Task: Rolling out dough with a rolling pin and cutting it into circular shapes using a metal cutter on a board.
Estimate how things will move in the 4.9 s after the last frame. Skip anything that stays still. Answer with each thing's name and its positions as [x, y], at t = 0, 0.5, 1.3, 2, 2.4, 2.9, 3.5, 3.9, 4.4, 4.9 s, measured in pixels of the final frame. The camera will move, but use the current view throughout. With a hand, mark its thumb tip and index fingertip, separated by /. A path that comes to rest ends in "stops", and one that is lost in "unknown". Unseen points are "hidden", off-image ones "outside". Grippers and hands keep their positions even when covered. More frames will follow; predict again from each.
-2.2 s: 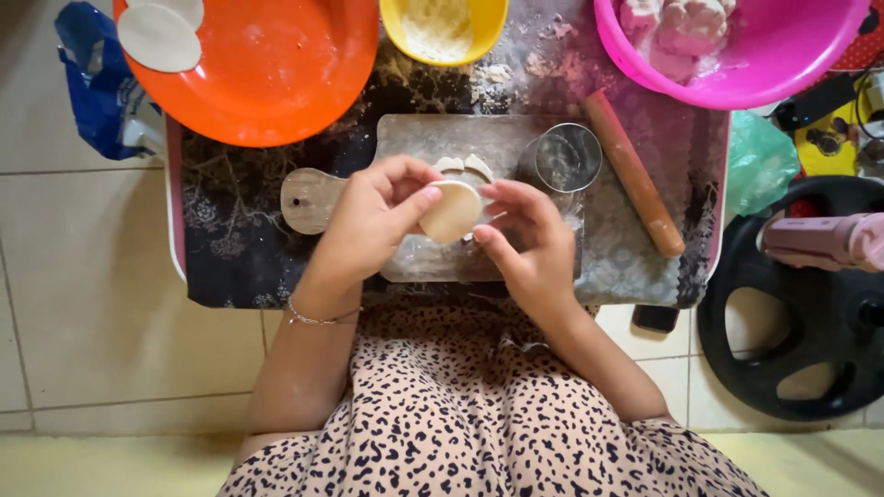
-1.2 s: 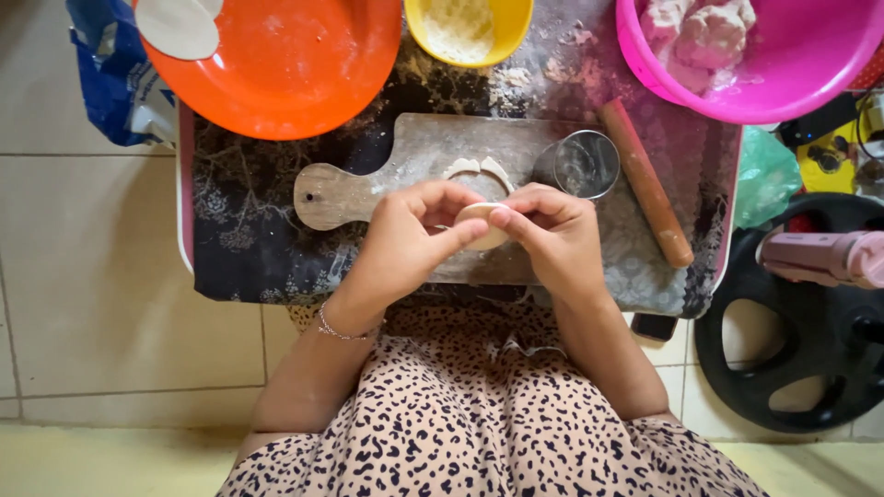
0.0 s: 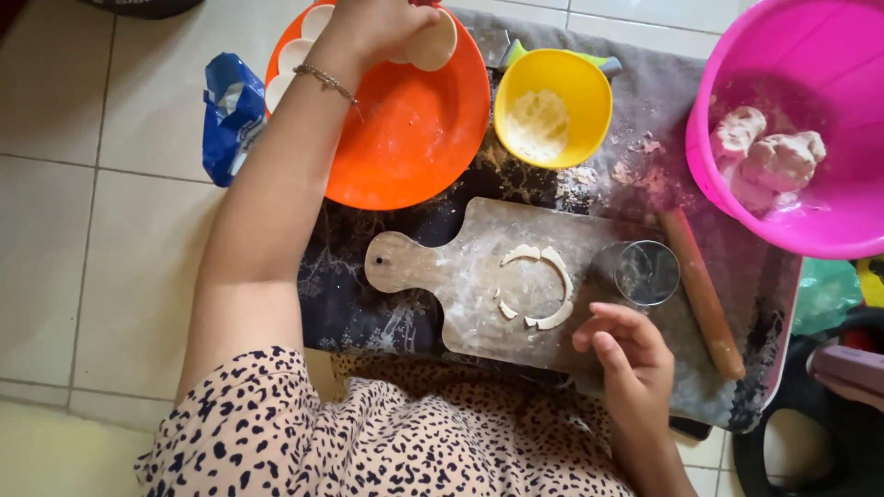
dough scrap strips: [546, 284] [546, 284] [521, 300] [512, 287] [502, 277] [551, 251] [543, 250] [569, 242] hidden hidden
round metal cutter: [641, 272] [650, 274] [631, 158] stops
wooden cutting board: [508, 282] [508, 282] [508, 282] [508, 282] [508, 282] [517, 264] [516, 267] [520, 265] [529, 266] [524, 278]
right hand: [598, 340]/[597, 309] [627, 313]/[644, 300] [540, 323]/[544, 288] [531, 286]/[527, 276] [510, 279]/[515, 273] [577, 269]/[582, 260] [545, 248]/[552, 244] [565, 243]/[573, 238] [802, 116]/[804, 112] [741, 130]/[756, 106]

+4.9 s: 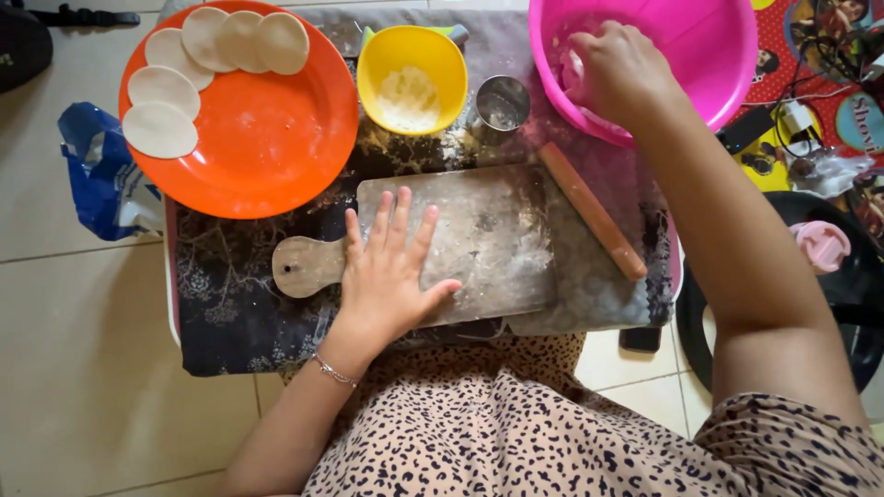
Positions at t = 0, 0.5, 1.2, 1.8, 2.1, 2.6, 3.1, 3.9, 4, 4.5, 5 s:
wooden cutting board: [442, 248] [445, 266] stops
small dough lump: [575, 66] [594, 52] [586, 64] [579, 74] [574, 79] [574, 54] [634, 16] [443, 213] [444, 208] [450, 208] [455, 228]
left hand: [459, 283]/[431, 207] [464, 339]/[442, 230] [433, 271]/[410, 217] [414, 258]/[396, 219] [417, 256]/[399, 218] [416, 256]/[400, 220] [412, 256]/[396, 218] [455, 225]/[446, 206] [450, 223]/[444, 200] [445, 229]/[441, 183] [479, 253]/[463, 193]
right hand: [576, 68]/[581, 45] [605, 59]/[593, 38] [548, 44]/[572, 81] [588, 46]/[580, 59] [575, 83]/[582, 73] [574, 96]/[573, 89] [586, 28]/[597, 48] [443, 255]/[450, 152] [463, 234]/[456, 152] [482, 171]/[459, 187] [462, 185]/[460, 219]

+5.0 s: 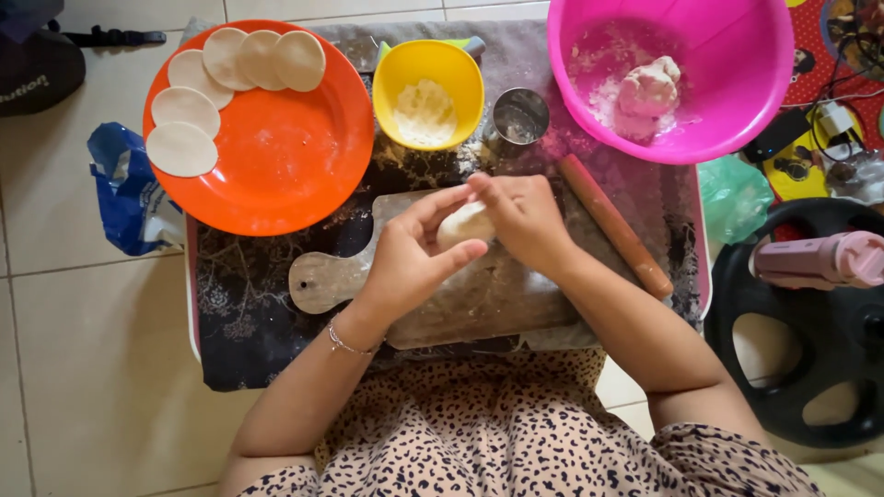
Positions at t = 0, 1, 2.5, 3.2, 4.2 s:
small dough lump: [466, 225] [423, 196] [505, 163] hidden hidden
small dough piece: hidden [556, 166] [571, 76] stops
left hand: [489, 249]/[473, 190] [425, 176]/[434, 176] [504, 232]/[500, 173] [243, 126]/[295, 202] [393, 149]/[384, 119]
right hand: [472, 182]/[471, 217] [607, 100]/[554, 167] [553, 118]/[506, 180] [436, 115]/[421, 87] [417, 135]/[408, 131]

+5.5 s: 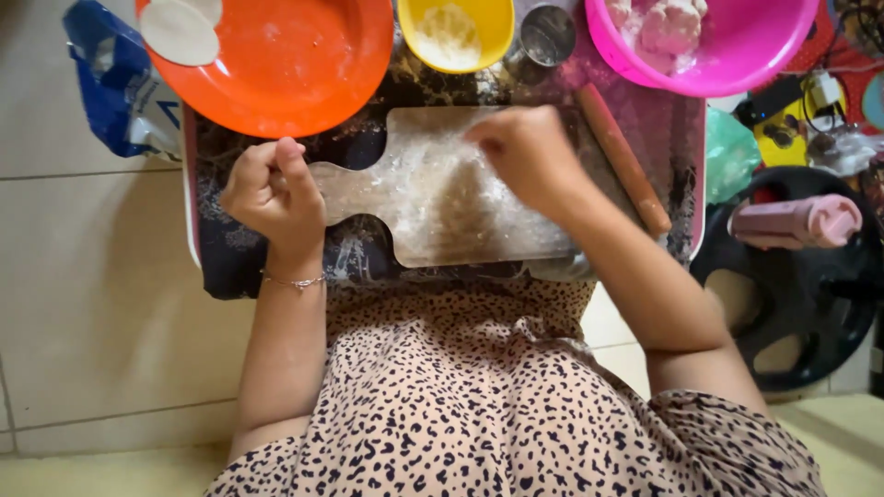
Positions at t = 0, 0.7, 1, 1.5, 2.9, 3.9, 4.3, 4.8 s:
small dough lump: hidden hidden hidden hidden hidden [258, 191] [357, 129] [524, 87]
left hand: [284, 141]/[301, 157] [290, 154]/[301, 154] [370, 226]/[356, 157] [366, 216]/[366, 155] [358, 213]/[356, 158] [239, 161]/[274, 193] [364, 115]/[352, 85] [471, 67]/[480, 26]
right hand: [476, 150]/[466, 151] [415, 245]/[431, 159] [445, 271]/[471, 177] [517, 222]/[525, 135] [455, 224]/[478, 133] [378, 286]/[378, 187] [485, 216]/[484, 167] [527, 103]/[514, 69]

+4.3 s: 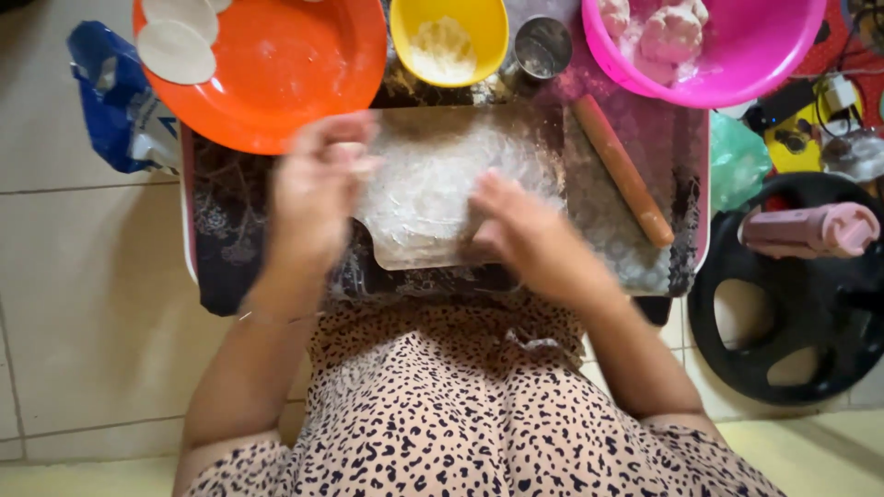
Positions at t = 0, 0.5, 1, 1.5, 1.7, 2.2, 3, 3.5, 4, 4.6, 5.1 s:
small dough lump: [345, 155] [505, 110] [505, 124] [504, 138] [520, 132] hidden hidden hidden hidden hidden [402, 97]
left hand: [350, 142]/[341, 115] [445, 95]/[453, 57] [396, 78]/[412, 47] [400, 78]/[416, 44] [399, 78]/[414, 45] [399, 82]/[415, 47] [398, 81]/[414, 49] [409, 82]/[421, 51] [417, 91]/[425, 60] [512, 167]/[524, 120] [412, 92]/[430, 65]
right hand: [474, 233]/[471, 187] [509, 125]/[496, 94] [513, 102]/[510, 147] [500, 112]/[480, 118] [516, 103]/[499, 125] [568, 84]/[543, 151] [586, 65]/[551, 149] [503, 115]/[490, 122] [600, 82]/[554, 159] [580, 96]/[487, 78] [559, 86]/[569, 50]

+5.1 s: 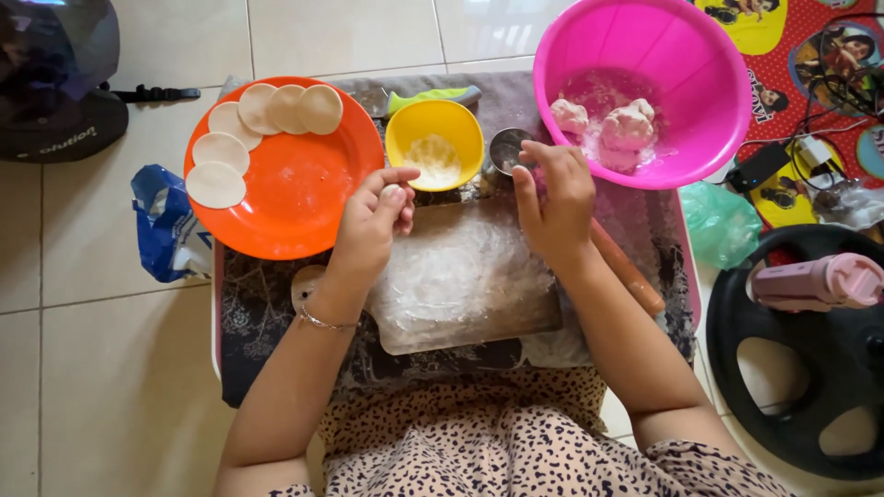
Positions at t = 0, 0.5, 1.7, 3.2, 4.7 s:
small dough lump: [394, 195] hidden hidden hidden [355, 220]
left hand: [400, 190]/[414, 168] [308, 163]/[338, 225] [357, 171]/[369, 199] [286, 161]/[326, 224] [341, 162]/[357, 176]
right hand: [516, 171]/[519, 143] [494, 172]/[510, 140] [495, 173]/[510, 141] [493, 176]/[508, 149] [501, 179]/[509, 143]

